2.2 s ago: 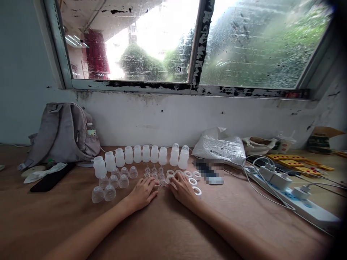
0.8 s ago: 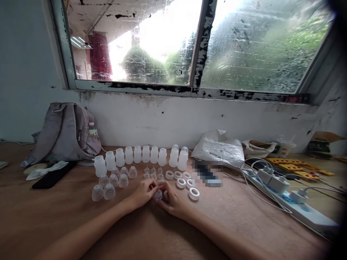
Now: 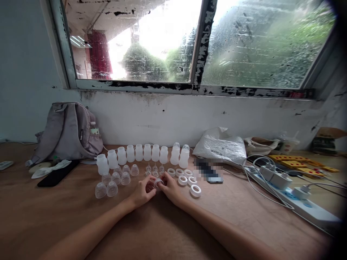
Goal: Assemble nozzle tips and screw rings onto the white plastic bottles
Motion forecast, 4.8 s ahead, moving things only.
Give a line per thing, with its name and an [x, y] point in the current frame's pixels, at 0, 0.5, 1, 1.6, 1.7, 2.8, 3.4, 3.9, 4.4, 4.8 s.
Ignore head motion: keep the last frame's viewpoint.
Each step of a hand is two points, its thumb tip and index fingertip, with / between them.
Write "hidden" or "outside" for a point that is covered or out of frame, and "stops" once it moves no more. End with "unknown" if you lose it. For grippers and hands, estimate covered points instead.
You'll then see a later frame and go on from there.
white plastic bottle: [164, 155] [164, 155] [164, 155] [164, 155] [164, 155] [170, 171] [172, 182] [168, 184] stops
white screw ring: [158, 183] [158, 187] [160, 184] [156, 185] [156, 185] [153, 177] [152, 178] [154, 180] [155, 182] [153, 183]
clear nozzle tip: [157, 183] [158, 186] [157, 183] [154, 184] [154, 184] [152, 177] stops
left hand: [156, 190]/[158, 182] [156, 194]/[157, 187] [155, 183]/[157, 178] [154, 180]/[156, 182] [154, 180]/[156, 182] [150, 176]/[151, 176] [150, 176]/[151, 178] [151, 175]/[152, 181] [152, 176]/[151, 183] [151, 175]/[151, 185]
right hand: [160, 183]/[161, 182] [161, 185]/[160, 183] [158, 181]/[161, 180] [157, 183]/[158, 182] [157, 183]/[157, 182] [173, 165]/[176, 162] [167, 189]/[172, 173] [167, 190]/[167, 179] [168, 190]/[165, 179] [167, 191]/[164, 180]

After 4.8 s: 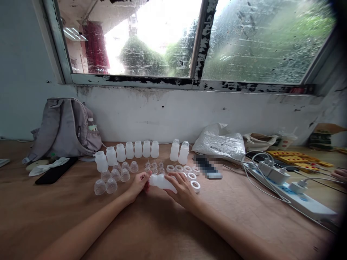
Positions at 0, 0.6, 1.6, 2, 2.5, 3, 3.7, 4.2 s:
white plastic bottle: [166, 183] [171, 185] [170, 189] [172, 191] [160, 190] [155, 184] [155, 184] [164, 178]
white screw ring: [153, 180] [158, 178] [158, 178] [160, 180] [153, 175] [155, 173] [156, 172] [152, 168]
clear nozzle tip: [152, 177] [154, 175] [154, 175] [156, 176] [149, 168] [155, 167] [156, 166] [148, 165]
clear dome cap: [125, 176] [125, 176] [125, 176] [125, 176] [125, 176] [125, 176] [124, 176] [137, 161]
left hand: [151, 172]/[150, 181] [155, 176]/[157, 172] [157, 176]/[160, 177] [158, 176]/[160, 181] [161, 182]/[154, 164] [159, 187]/[156, 172] [128, 175]/[128, 169] [135, 158]/[134, 159]
right hand: [167, 187]/[164, 177] [167, 184]/[168, 181] [167, 183]/[165, 186] [171, 180]/[163, 185] [170, 179]/[168, 178] [178, 178]/[177, 177] [156, 192]/[158, 180] [165, 182]/[165, 176]

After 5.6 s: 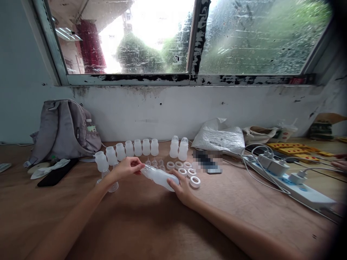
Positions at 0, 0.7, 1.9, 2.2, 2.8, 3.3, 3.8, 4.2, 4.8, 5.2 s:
white plastic bottle: [166, 181] [163, 185] [153, 190] [154, 191] [159, 148] [164, 147] stops
white screw ring: [151, 173] [148, 179] [151, 177] [154, 177] [162, 138] [164, 140] stops
clear nozzle tip: [147, 170] [144, 177] [151, 171] [155, 171] hidden hidden hidden hidden hidden hidden
clear dome cap: [146, 170] [143, 177] [151, 171] [154, 172] [164, 135] [165, 136] stops
clear nozzle tip: [162, 173] [162, 173] [162, 173] [162, 173] [162, 173] [162, 173] [162, 173] [162, 173] [159, 180] [160, 181]
left hand: [145, 165]/[143, 168] [142, 168]/[146, 173] [158, 179]/[153, 171] [162, 183]/[155, 173] [152, 174]/[147, 168] [146, 170]/[145, 171] [145, 170]/[144, 171] [150, 178]/[153, 177] [154, 185]/[157, 184] [155, 186]/[159, 185]
right hand: [166, 179]/[166, 179] [163, 182]/[164, 185] [155, 196]/[155, 187] [158, 184]/[156, 174] [161, 135]/[162, 133] [161, 138]/[164, 136] [162, 139]/[164, 135] [163, 151]/[163, 150] [163, 180]/[163, 176] [181, 173]/[181, 173]

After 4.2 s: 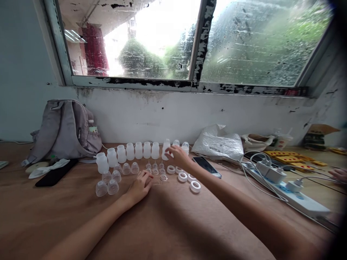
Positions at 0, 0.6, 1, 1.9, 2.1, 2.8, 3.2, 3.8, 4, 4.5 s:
white screw ring: [182, 177] [182, 177] [181, 177] [162, 184] [162, 184] [156, 183] [159, 182] [161, 185] stops
clear nozzle tip: [164, 177] [161, 184] [162, 184] [161, 183] [161, 184] [156, 182] [159, 182] [161, 185] stops
left hand: [151, 182]/[154, 180] [155, 188]/[158, 188] [157, 190]/[160, 189] [154, 189]/[158, 190] [155, 189]/[158, 189] [159, 187]/[159, 180] [158, 181]/[158, 179] [161, 185]/[160, 183] [163, 189]/[161, 184] [163, 191]/[161, 185]
right hand: [165, 155]/[165, 154] [164, 184]/[164, 180] [182, 177]/[182, 177] [162, 188]/[159, 179] [162, 182]/[161, 179] [162, 177]/[162, 180] [163, 176]/[163, 180] [160, 183]/[163, 183] [161, 184]/[164, 182] [162, 185]/[165, 183]

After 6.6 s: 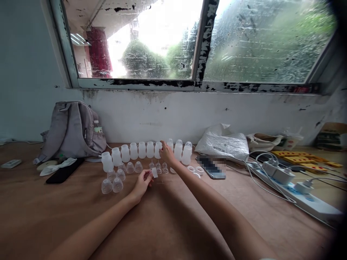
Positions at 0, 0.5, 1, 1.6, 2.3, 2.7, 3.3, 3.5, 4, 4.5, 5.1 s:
white plastic bottle: [158, 150] [158, 153] [166, 176] [165, 175] [168, 174] [168, 173] [167, 174] [167, 174] [168, 173] stops
left hand: [154, 173]/[153, 173] [153, 172]/[153, 173] [150, 170]/[152, 176] [150, 170]/[153, 176] [149, 170]/[149, 170] [150, 171]/[149, 172] [151, 170]/[150, 171] [150, 170]/[150, 172] [153, 174]/[151, 171] [152, 180]/[155, 175] [153, 175]/[153, 173]
right hand: [161, 150]/[160, 142] [161, 152]/[160, 152] [172, 165]/[169, 164] [164, 185]/[163, 174] [169, 179]/[170, 169] [169, 178]/[171, 168] [168, 179]/[169, 168] [168, 179]/[169, 168] [170, 173]/[171, 169] [173, 170]/[173, 173] [173, 169]/[173, 172]

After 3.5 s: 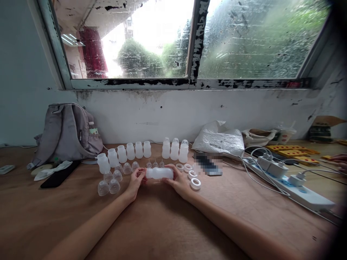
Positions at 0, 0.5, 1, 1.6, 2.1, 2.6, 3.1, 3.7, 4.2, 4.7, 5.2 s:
white screw ring: [149, 173] [151, 173] [155, 175] [154, 173] [154, 173] [153, 174] [155, 174] [154, 175] [154, 176] [153, 181] [153, 179]
clear nozzle tip: [145, 173] [146, 173] [150, 175] [150, 173] [149, 173] [150, 175] [151, 175] [150, 176] [150, 177] [150, 183] [149, 180]
left hand: [146, 170]/[146, 171] [149, 173]/[148, 171] [149, 179]/[151, 174] [149, 175]/[150, 173] [149, 172]/[149, 168] [150, 170]/[151, 174] [153, 177]/[152, 173] [152, 175]/[151, 176] [153, 174]/[153, 172] [156, 184]/[154, 179] [154, 182]/[154, 172]
right hand: [165, 178]/[165, 167] [166, 172]/[168, 168] [170, 168]/[169, 171] [169, 168]/[169, 171] [170, 169]/[170, 169] [170, 169]/[169, 170] [170, 168]/[170, 171] [170, 169]/[169, 171] [168, 170]/[168, 172] stops

